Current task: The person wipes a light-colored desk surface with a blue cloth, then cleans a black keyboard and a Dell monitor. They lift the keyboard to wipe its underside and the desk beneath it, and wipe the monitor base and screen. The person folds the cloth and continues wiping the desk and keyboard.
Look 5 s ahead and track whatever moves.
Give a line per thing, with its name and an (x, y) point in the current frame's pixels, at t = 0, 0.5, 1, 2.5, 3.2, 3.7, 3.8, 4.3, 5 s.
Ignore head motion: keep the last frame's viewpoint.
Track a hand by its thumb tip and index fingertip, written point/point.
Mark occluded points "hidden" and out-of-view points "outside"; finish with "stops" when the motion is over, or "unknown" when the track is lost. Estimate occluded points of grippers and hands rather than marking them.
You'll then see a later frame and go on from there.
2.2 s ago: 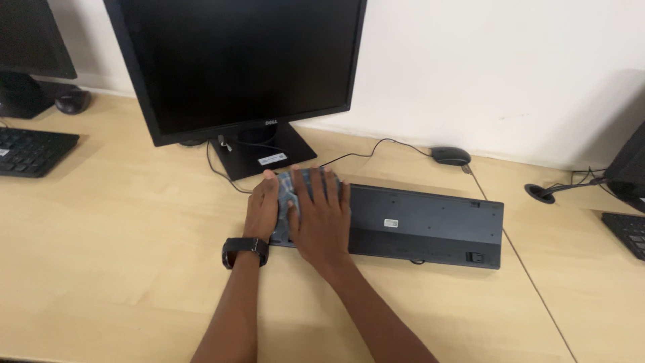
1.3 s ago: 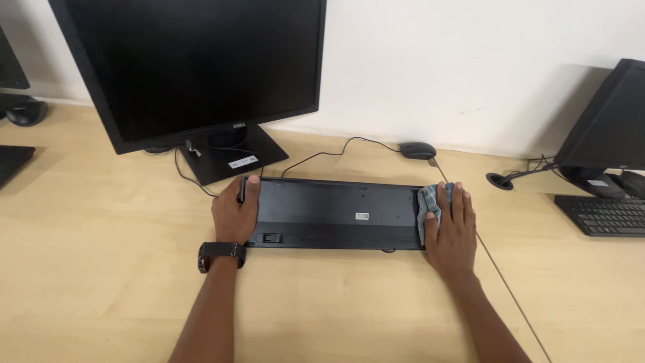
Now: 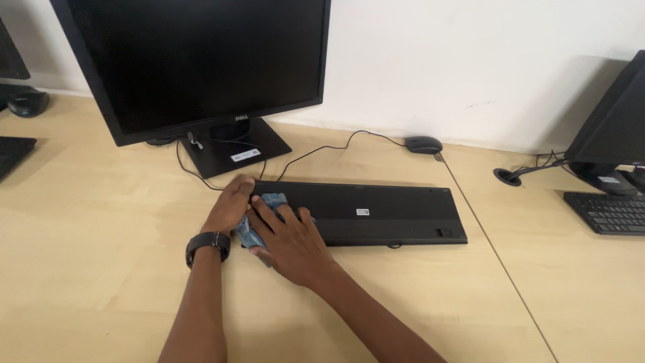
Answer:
blue checked cloth: (264, 222) (298, 226) (420, 222) (273, 282) (535, 279) (544, 278) (538, 270) (511, 246) (389, 167)
black keyboard: (351, 214) (347, 215) (342, 215) (353, 189) (332, 190) (367, 236) (361, 244) (356, 247) (348, 253)
black Dell monitor: (207, 61) (207, 61) (207, 61) (207, 61) (207, 61) (207, 61) (207, 61) (197, 57) (188, 53)
left hand: (249, 179)/(255, 181) (250, 182)/(263, 185) (251, 180)/(264, 186) (274, 155)/(271, 154) (263, 168)/(259, 163) (263, 271)/(277, 241) (257, 282)/(271, 255) (231, 238)/(270, 217) (140, 138)/(98, 111)
right hand: (253, 252)/(252, 210) (295, 250)/(281, 216) (414, 237)/(409, 209) (217, 317)/(217, 280) (496, 266)/(519, 249) (501, 264)/(524, 249) (496, 259)/(518, 242) (480, 244)/(483, 222) (434, 199)/(443, 197)

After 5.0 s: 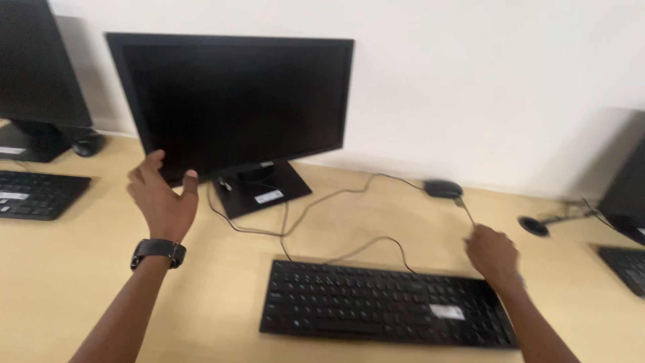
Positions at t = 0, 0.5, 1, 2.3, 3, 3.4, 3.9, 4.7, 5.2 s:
blue checked cloth: (420, 206) (348, 159) (355, 164) (406, 208) (371, 223) (368, 216) (370, 201) (363, 197) (361, 206)
black Dell monitor: (242, 107) (249, 114) (262, 112) (338, 107) stops
left hand: (192, 178)/(161, 155) (160, 123)/(120, 106) (149, 121)/(159, 129) (261, 162)/(240, 149) (303, 245)/(283, 239) (320, 220)/(316, 208) (324, 206)/(324, 204) (323, 202)/(325, 201) (318, 199)/(320, 199)
right hand: (467, 239)/(476, 238) (355, 115)/(380, 106) (364, 126)/(358, 135) (420, 165)/(426, 179) (359, 240)/(368, 209) (346, 229)/(356, 208) (355, 201)/(358, 190) (355, 195)/(355, 187) (349, 210)/(349, 194)

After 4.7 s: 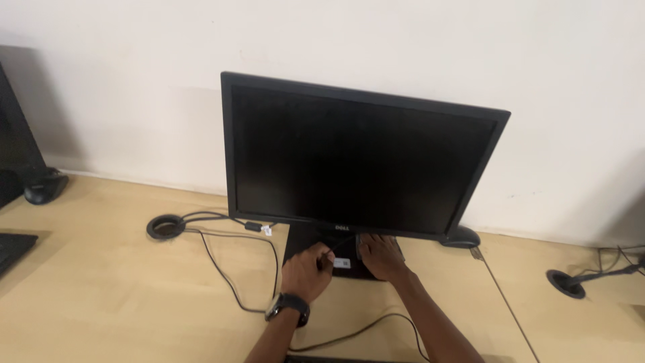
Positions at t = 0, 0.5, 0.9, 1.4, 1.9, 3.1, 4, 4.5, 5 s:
blue checked cloth: (371, 244) (371, 259) (368, 242) (381, 249) (333, 251) (317, 244) (374, 247) (364, 246) (369, 250)
left hand: (327, 259)/(330, 258) (321, 257)/(323, 255) (321, 257)/(323, 255) (318, 249)/(322, 243) (309, 249)/(311, 255) (295, 234)/(294, 224) (317, 250)/(302, 224) (326, 261)/(303, 226) (328, 261)/(305, 229)
right hand: (363, 243)/(362, 231) (357, 265)/(355, 242) (358, 239)/(359, 235) (357, 249)/(364, 231) (306, 272)/(306, 253) (286, 246)/(296, 239) (358, 256)/(370, 234) (362, 235)/(360, 226) (360, 241)/(358, 244)

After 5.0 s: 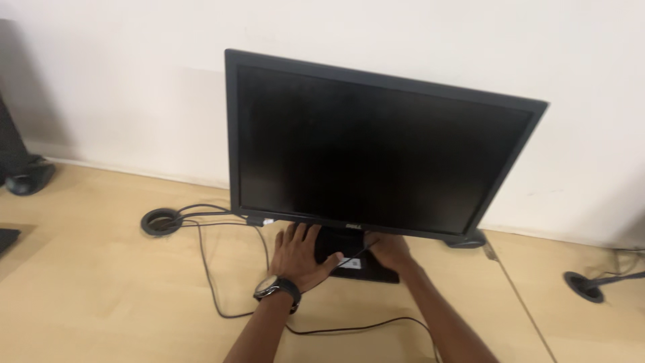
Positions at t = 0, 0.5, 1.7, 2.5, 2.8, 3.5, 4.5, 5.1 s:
blue checked cloth: (380, 244) (388, 250) (409, 272) (383, 298) (381, 304) (361, 314) (315, 332) (303, 307)
left hand: (340, 258)/(315, 222) (336, 251)/(316, 220) (423, 321)/(413, 265) (355, 247)/(355, 258) (383, 261)/(381, 261) (281, 244)/(284, 205) (252, 325)/(263, 271) (248, 310)/(248, 272)
right hand: (370, 235)/(368, 238) (358, 253)/(376, 231) (425, 264)/(407, 244) (425, 306)/(441, 260) (369, 320)/(386, 280) (426, 253)/(418, 256) (367, 318)/(356, 281) (368, 293)/(360, 267)

